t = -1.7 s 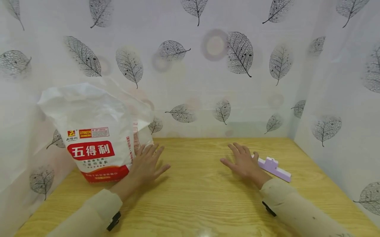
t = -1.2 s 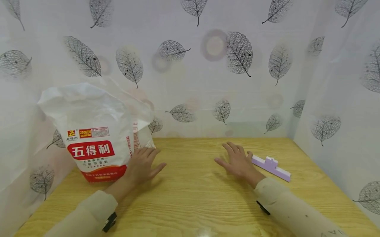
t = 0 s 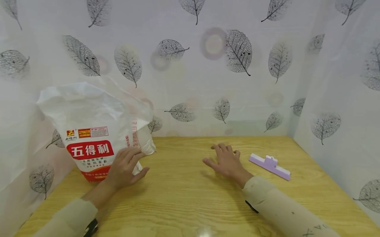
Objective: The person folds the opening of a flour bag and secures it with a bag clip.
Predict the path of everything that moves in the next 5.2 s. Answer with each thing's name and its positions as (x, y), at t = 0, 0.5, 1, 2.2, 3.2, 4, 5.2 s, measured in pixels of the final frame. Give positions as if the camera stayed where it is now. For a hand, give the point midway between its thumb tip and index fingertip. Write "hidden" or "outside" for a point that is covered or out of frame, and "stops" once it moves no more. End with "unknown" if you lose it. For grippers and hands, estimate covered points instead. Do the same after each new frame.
left hand: (146, 162) (136, 161) (124, 159) (104, 160) (88, 163) (83, 158) (91, 159)
right hand: (207, 154) (201, 154) (195, 155) (182, 158) (170, 161) (156, 166) (150, 166)

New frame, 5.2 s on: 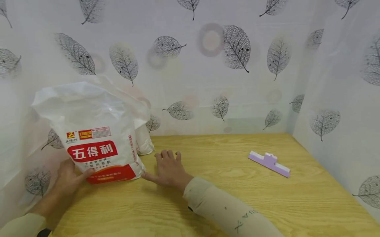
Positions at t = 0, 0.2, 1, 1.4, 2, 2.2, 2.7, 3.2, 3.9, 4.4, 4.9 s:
white flour bag with red label: (92, 134) (93, 133) (103, 134) (109, 133) (115, 133) (118, 133) (122, 132) (127, 132) (134, 132) (138, 132) (142, 131)
left hand: (88, 160) (90, 160) (101, 159) (106, 159) (112, 159) (114, 159) (118, 159) (124, 158) (130, 157) (134, 156) (138, 155)
right hand: (149, 166) (149, 166) (147, 167) (147, 168) (150, 167) (152, 167) (157, 166) (161, 165) (167, 165) (170, 164) (173, 164)

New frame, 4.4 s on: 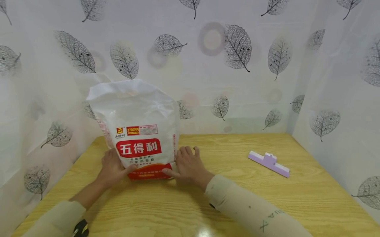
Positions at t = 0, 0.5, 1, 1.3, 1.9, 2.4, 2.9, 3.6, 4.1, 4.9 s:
white flour bag with red label: (138, 130) (142, 130) (146, 129) (149, 129) (155, 129) (159, 129) (163, 128) (170, 128) (175, 127) (184, 127)
left hand: (134, 155) (138, 154) (142, 154) (145, 154) (146, 155) (150, 155) (155, 155) (162, 155) (166, 154) (173, 154)
right hand: (169, 163) (173, 163) (176, 163) (179, 163) (184, 163) (188, 163) (191, 162) (197, 161) (201, 160) (208, 158)

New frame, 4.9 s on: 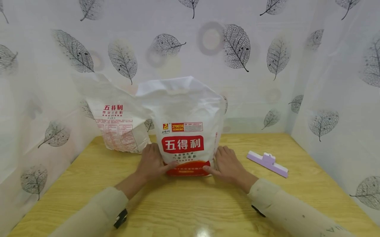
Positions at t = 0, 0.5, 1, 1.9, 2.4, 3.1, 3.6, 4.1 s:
left hand: (172, 154) (175, 154) (175, 153) (163, 129) (151, 88) (182, 81) (190, 85) (195, 98)
right hand: (206, 158) (210, 159) (210, 157) (220, 138) (225, 110) (218, 103) (219, 108) (219, 105)

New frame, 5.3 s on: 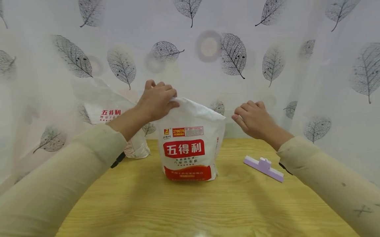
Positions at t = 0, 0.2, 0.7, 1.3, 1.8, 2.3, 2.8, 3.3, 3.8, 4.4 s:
purple bag clip: (264, 168) (264, 168) (264, 168) (264, 168) (263, 168) (262, 166) (253, 145) (245, 124) (247, 119) (243, 120)
right hand: (235, 116) (241, 121) (255, 138) (262, 160) (264, 166) (258, 160) (250, 139) (246, 119) (248, 114) (244, 115)

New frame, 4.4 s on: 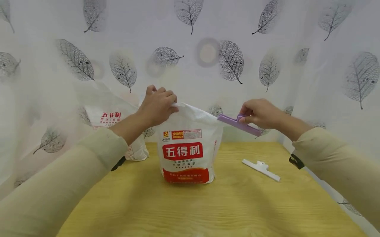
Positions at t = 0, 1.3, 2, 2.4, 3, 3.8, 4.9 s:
purple bag clip: (240, 124) (215, 118) (203, 114) (199, 111) stops
left hand: (177, 106) (177, 107) (177, 107) (177, 106) (159, 99) (148, 113) (162, 149)
right hand: (241, 119) (218, 115) (205, 110) (199, 108) (207, 110) (215, 135) (204, 164)

